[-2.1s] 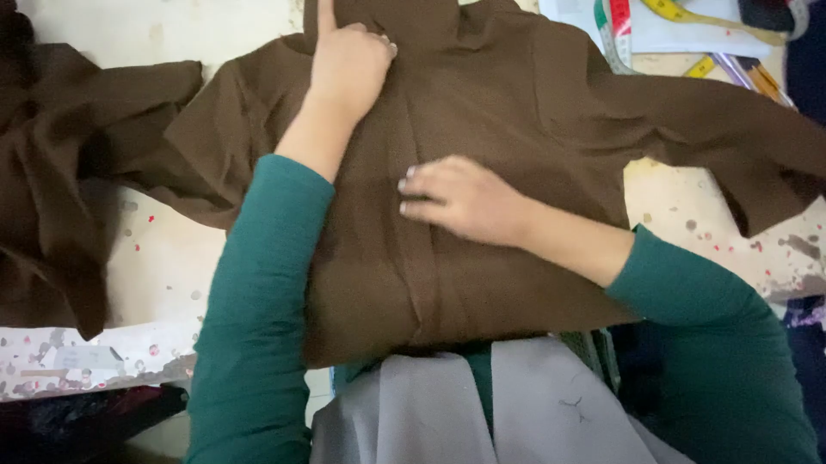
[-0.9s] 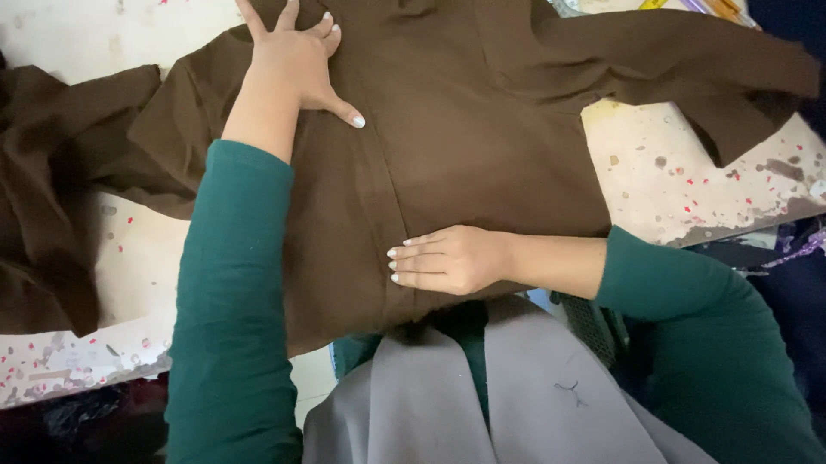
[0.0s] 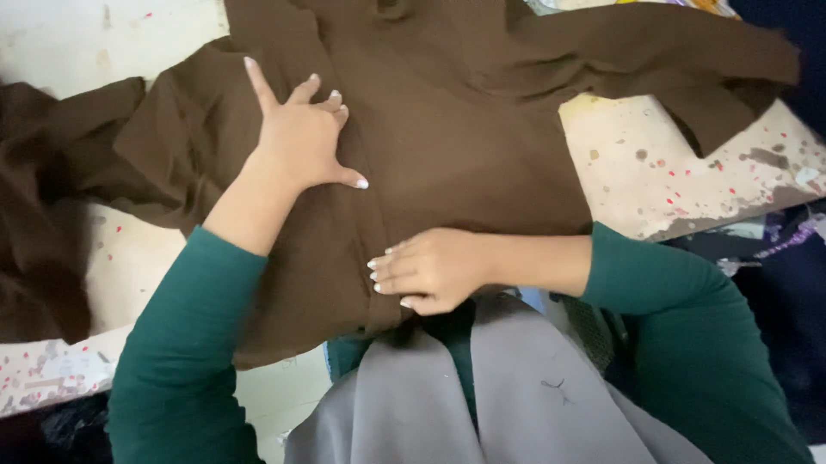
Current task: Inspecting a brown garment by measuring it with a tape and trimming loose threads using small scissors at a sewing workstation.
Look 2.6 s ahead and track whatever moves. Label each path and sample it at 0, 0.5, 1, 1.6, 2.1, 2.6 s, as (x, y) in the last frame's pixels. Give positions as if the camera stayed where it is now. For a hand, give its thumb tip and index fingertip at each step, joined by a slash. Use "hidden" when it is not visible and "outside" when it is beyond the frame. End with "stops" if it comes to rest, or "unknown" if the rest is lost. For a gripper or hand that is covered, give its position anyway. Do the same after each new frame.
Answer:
brown collared shirt: (381, 155) (393, 181) (380, 174) stops
left hand: (367, 186)/(340, 113) (372, 191)/(344, 118) (370, 195)/(345, 121) (362, 189)/(345, 116) (295, 225)/(257, 167) (181, 231)/(165, 244)
right hand: (403, 298)/(379, 291) (552, 105)/(576, 111) (558, 112)/(616, 43) (338, 131)/(310, 73) (309, 149)/(309, 89) (301, 154)/(308, 88)

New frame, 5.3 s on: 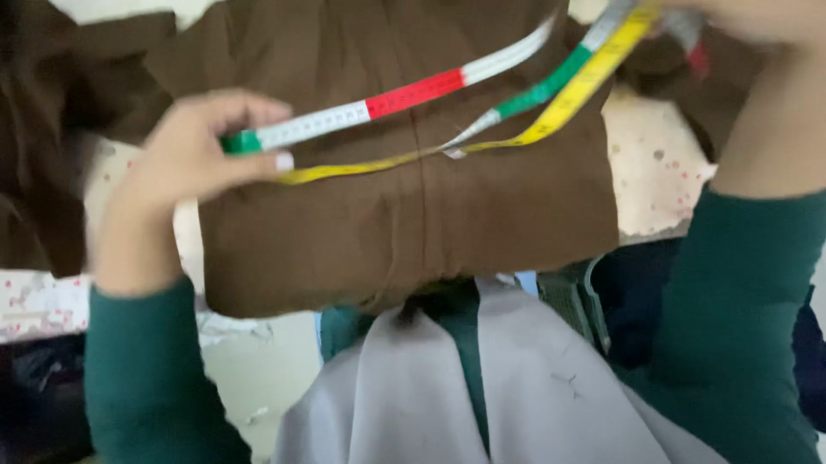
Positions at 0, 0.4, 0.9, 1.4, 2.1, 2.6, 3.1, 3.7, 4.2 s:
brown collared shirt: (407, 129) (407, 129) (407, 129) (407, 129) (407, 129) (417, 160) (405, 128) (394, 128) (404, 134)
multicolored measuring tape: (452, 116) (524, 119) (524, 119) (524, 119) (528, 196) (475, 254) (421, 237) (411, 235) (420, 236)
left hand: (286, 160)/(286, 123) outside unknown
right hand: (621, 12)/(627, 7) (254, 197)/(262, 145) (343, 303)/(331, 242) (655, 38)/(676, 87) (701, 66)/(699, 24) (270, 140)/(246, 146) (247, 161)/(237, 146) (208, 174)/(206, 166) (246, 166)/(237, 152)

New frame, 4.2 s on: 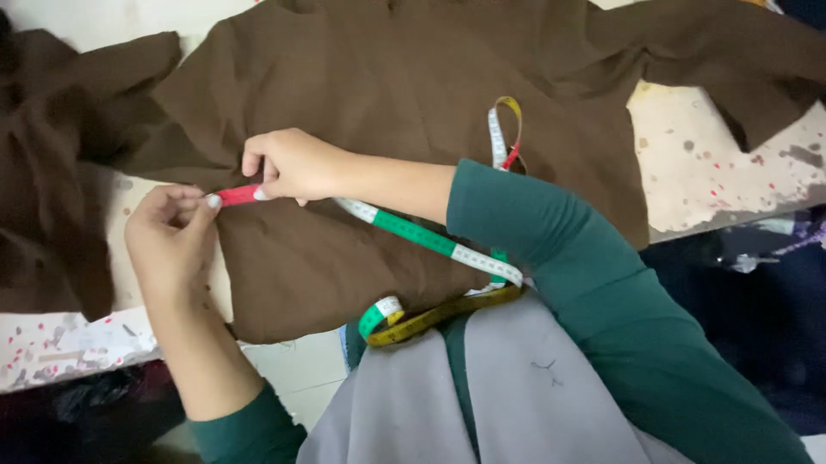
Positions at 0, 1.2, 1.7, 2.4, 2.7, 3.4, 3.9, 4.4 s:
brown collared shirt: (419, 142) (423, 151) (423, 151) (423, 151) (423, 151) (425, 151) (427, 143) (470, 133)
multicolored measuring tape: (445, 247) (510, 155) (509, 155) (515, 147) (565, 232) (524, 283) (521, 278) (526, 252)
left hand: (212, 198)/(202, 196) (213, 204)/(204, 205) (212, 205)/(201, 203) (199, 214)/(196, 213) (292, 242)/(299, 235) (442, 248)/(448, 252) (454, 218)/(452, 224) (435, 158)/(422, 151)
right hand: (265, 192)/(254, 179) (695, 108)/(708, 104) (693, 109)/(707, 104) (730, 105)/(748, 95) (624, 108)/(634, 108) (398, 95)/(426, 99) (419, 87)/(434, 95) (433, 223)/(417, 199)

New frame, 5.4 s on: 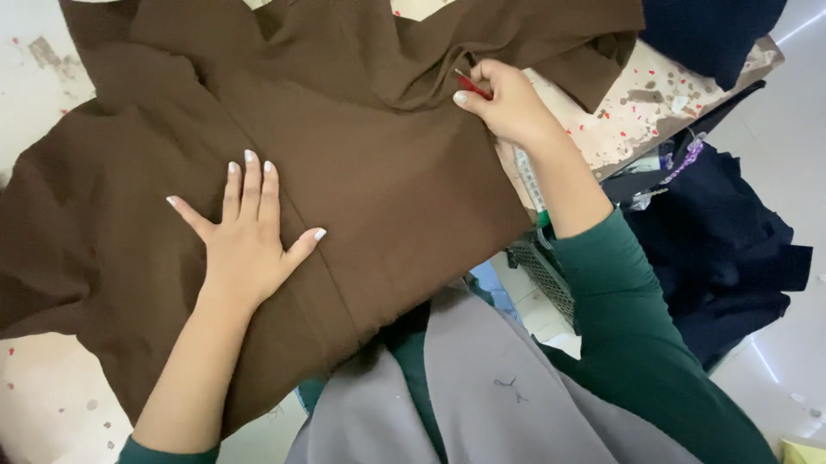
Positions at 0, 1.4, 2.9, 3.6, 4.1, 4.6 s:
multicolored measuring tape: (527, 174) (445, 262) (243, 359) (290, 337) (340, 198) (356, 188)
left hand: (320, 230)/(267, 166) (99, 308)/(86, 274) (59, 354)/(33, 356) (64, 350)/(52, 346) (68, 344)/(60, 345) (61, 359)/(57, 354)
right hand: (459, 97)/(473, 96) (250, 208)/(246, 192) (39, 379)/(31, 371) (143, 319)/(115, 312) (497, 111)/(506, 104) (494, 108)/(502, 103)

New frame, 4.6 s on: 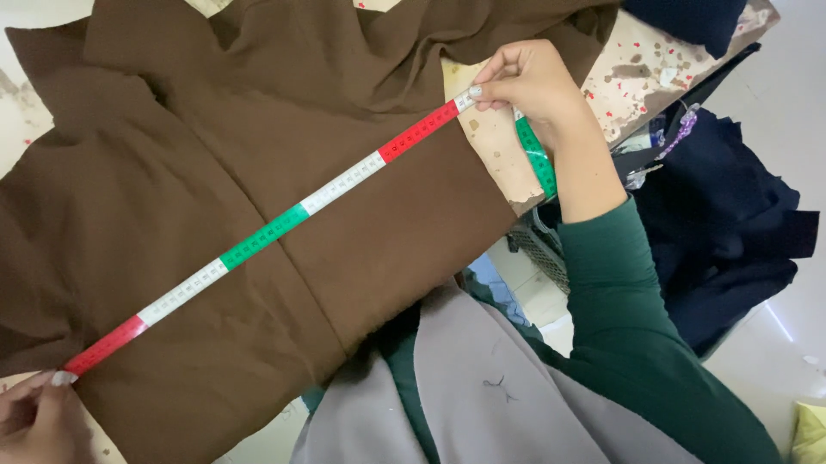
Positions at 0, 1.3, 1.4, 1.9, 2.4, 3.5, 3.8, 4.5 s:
brown collared shirt: (265, 219) (265, 219) (265, 219) (265, 219) (265, 219) (242, 204) (195, 226) (195, 226)
multicolored measuring tape: (336, 188) (258, 236) (266, 206) (241, 283) (247, 279) (405, 108) (389, 169) (197, 6)
left hand: (59, 380)/(54, 375) (187, 373)/(181, 378) (167, 367)/(161, 379) (201, 377)/(206, 373) (232, 308)/(231, 294) outside (32, 133)/outside outside
right hand: (470, 94)/(476, 88) (344, 72)/(367, 82) (391, 39)/(392, 37) (278, 210)/(302, 226) (272, 293)/(209, 251) outside (227, 14)/(245, 25) outside

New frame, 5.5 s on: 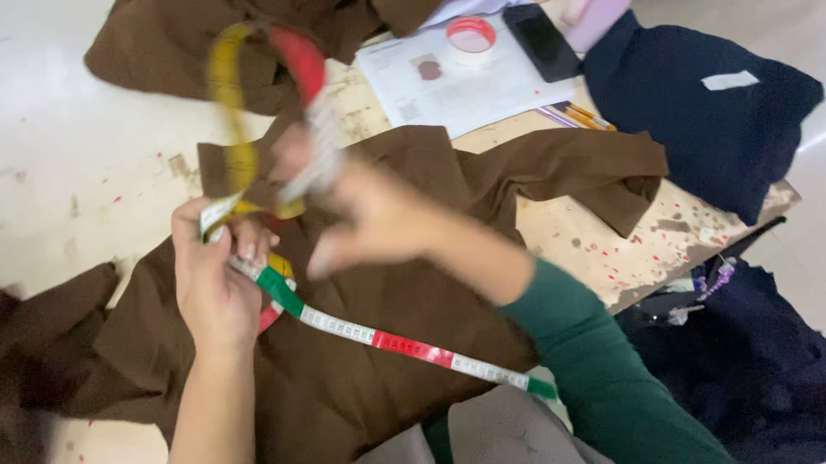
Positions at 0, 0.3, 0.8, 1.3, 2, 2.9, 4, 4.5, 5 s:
brown collared shirt: (348, 303) (348, 303) (348, 303) (348, 303) (313, 309) (346, 322) (341, 331) (358, 304) (361, 283)
multicolored measuring tape: (277, 245) (305, 269) (514, 134) (458, 100) stops
left hand: (224, 233)/(220, 218) (246, 245)/(245, 229) (272, 265)/(250, 227) (245, 253)/(210, 229) (272, 237)/(220, 227) (161, 368)/(198, 357) (158, 377)/(170, 394) unknown
right hand: (310, 266)/(279, 152) (295, 298)/(286, 298) (469, 9)/outside (529, 253)/(496, 221) (264, 225)/(282, 179) (496, 203)/(486, 212) (515, 183)/(512, 198) (537, 172)/(530, 185) (610, 184)/(639, 146)

